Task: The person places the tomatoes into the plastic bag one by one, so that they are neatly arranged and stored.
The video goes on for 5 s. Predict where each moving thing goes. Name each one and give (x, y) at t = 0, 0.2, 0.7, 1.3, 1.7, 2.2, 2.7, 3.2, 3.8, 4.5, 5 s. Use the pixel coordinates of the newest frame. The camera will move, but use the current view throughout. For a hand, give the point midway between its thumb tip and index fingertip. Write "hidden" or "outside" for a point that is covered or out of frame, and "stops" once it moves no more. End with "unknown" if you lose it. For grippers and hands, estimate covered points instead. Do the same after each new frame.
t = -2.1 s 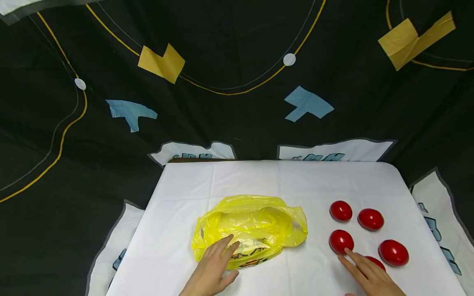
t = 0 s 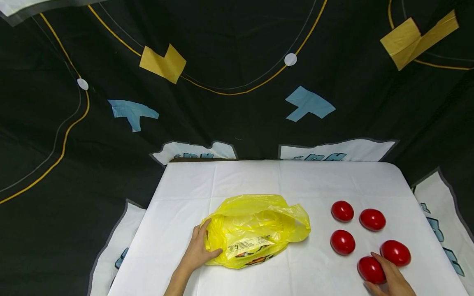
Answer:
red tomato: (372, 270) (372, 270) (372, 272) (366, 268) (359, 266) (344, 261) (329, 257) (309, 253) (293, 253) (284, 249) (272, 244)
right hand: (358, 269) (360, 269) (361, 271) (355, 267) (349, 264) (335, 259) (320, 255) (300, 251) (285, 250) (276, 247) (265, 242)

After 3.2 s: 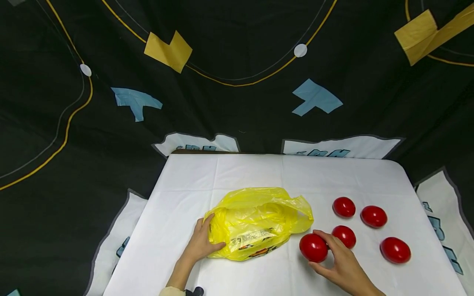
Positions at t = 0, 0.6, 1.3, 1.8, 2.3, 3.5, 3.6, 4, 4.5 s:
red tomato: (313, 247) (297, 246) (288, 242) (277, 238) (271, 234) (260, 233) (260, 233) (254, 231) (247, 233)
right hand: (303, 245) (287, 244) (279, 240) (268, 236) (263, 233) (253, 231) (252, 231) (247, 230) (239, 231)

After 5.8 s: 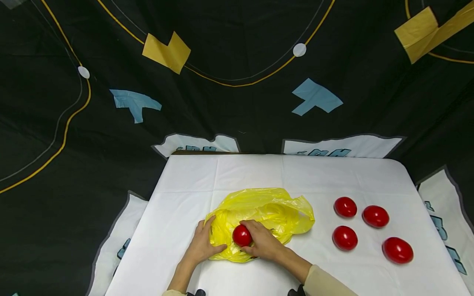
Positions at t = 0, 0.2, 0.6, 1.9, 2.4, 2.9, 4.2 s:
right hand: (235, 234) (234, 234) (234, 235) (234, 235) (233, 235) (235, 235) (281, 238)

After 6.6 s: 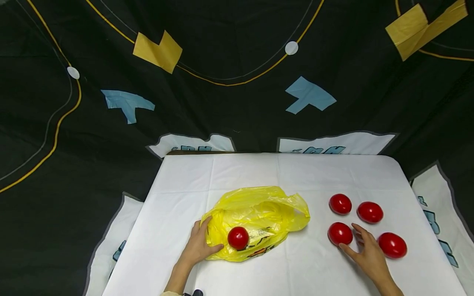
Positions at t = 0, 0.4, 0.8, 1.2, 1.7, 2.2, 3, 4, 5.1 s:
red tomato: (340, 234) (340, 234) (340, 234) (339, 233) (337, 235) (333, 233) (307, 231) (267, 223) (254, 224)
right hand: (338, 233) (334, 233) (333, 232) (333, 232) (330, 234) (325, 230) (299, 229) (260, 222) (248, 222)

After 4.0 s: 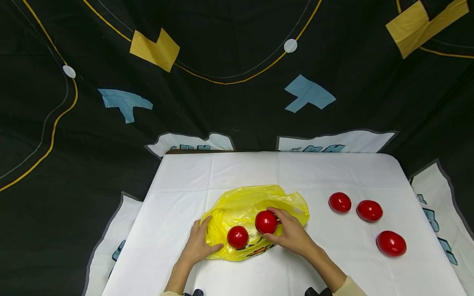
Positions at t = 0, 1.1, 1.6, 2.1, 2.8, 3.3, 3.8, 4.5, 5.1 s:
red tomato: (267, 222) (253, 223) (255, 226) stops
right hand: (260, 221) (247, 222) (248, 224) (248, 226) (248, 227) (251, 224) (262, 229) (281, 227) (332, 239)

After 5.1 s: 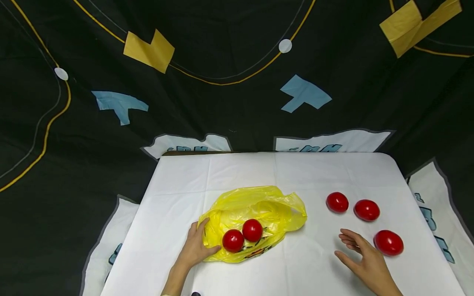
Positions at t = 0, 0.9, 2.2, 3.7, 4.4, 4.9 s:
red tomato: (388, 243) (388, 243) (390, 241) (376, 242) (341, 235) (321, 231)
right hand: (329, 239) (384, 246) (386, 243) (372, 240) (335, 233) (314, 229)

